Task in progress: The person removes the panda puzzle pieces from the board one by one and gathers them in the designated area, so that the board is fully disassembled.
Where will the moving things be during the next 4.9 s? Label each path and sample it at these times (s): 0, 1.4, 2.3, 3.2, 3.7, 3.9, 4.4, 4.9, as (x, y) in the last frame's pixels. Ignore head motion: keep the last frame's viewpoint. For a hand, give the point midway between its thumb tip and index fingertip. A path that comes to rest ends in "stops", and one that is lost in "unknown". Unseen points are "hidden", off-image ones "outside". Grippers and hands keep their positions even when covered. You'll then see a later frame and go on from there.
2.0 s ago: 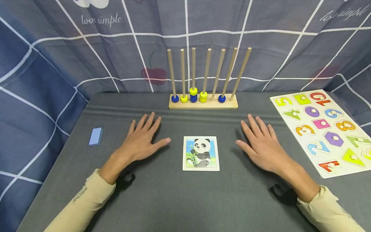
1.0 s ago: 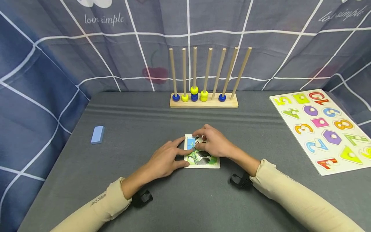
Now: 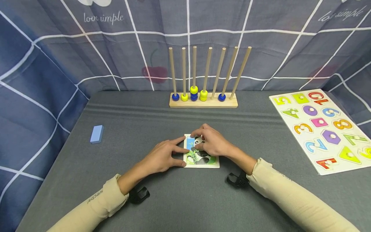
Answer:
blue sky corner puzzle piece: (191, 141) (190, 141) (190, 142) (192, 142) (198, 140) (209, 138) (225, 139) (226, 139)
right hand: (192, 144) (189, 142) (190, 145) (192, 142) (199, 140) (208, 137) (226, 139) (227, 138)

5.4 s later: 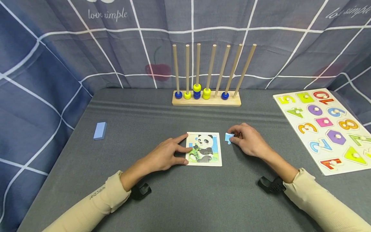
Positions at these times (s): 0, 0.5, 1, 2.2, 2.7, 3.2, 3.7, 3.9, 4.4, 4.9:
right hand: (229, 137) (227, 139) (228, 138) (197, 142) (197, 143) (197, 140) (200, 139) (201, 138) stops

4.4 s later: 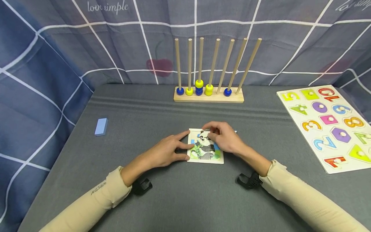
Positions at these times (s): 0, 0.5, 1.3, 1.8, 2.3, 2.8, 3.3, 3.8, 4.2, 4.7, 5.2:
white panda face puzzle piece: (205, 135) (205, 134) (216, 135) (239, 136) (246, 136) stops
right hand: (204, 133) (205, 134) (218, 133) (241, 134) (249, 134) (247, 134) (247, 135) (246, 134) (233, 135) (212, 138) (211, 139)

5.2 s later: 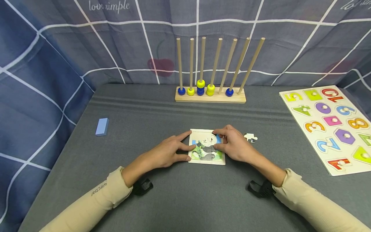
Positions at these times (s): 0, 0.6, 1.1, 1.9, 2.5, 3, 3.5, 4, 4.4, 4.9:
panda ear and sky corner puzzle piece: (217, 137) (217, 137) (217, 137) (217, 137) (217, 136) (216, 136) (216, 135) (217, 135) (223, 135) (240, 137)
right hand: (212, 140) (213, 142) (212, 140) (213, 142) (212, 137) (213, 137) (214, 138) (214, 137) (222, 136) (239, 139)

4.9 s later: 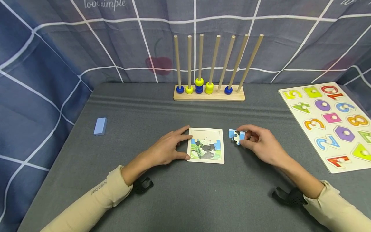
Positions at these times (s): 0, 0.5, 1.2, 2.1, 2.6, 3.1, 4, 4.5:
panda ear and sky corner puzzle piece: (239, 136) (262, 137) stops
right hand: (238, 137) (260, 137) (266, 138) (262, 136) (232, 141) (199, 144) stops

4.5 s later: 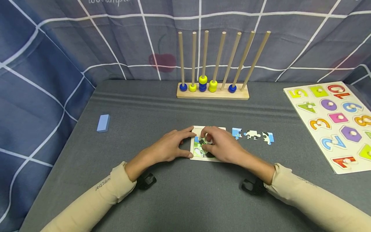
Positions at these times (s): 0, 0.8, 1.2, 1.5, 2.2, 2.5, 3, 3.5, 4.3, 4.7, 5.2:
bamboo leaves and sky puzzle piece: (199, 142) (199, 142) (199, 143) (199, 143) (199, 142) (212, 144) (234, 148) stops
right hand: (201, 144) (200, 142) (201, 141) (201, 144) (203, 141) (217, 144) (238, 148) (240, 146) (238, 149) stops

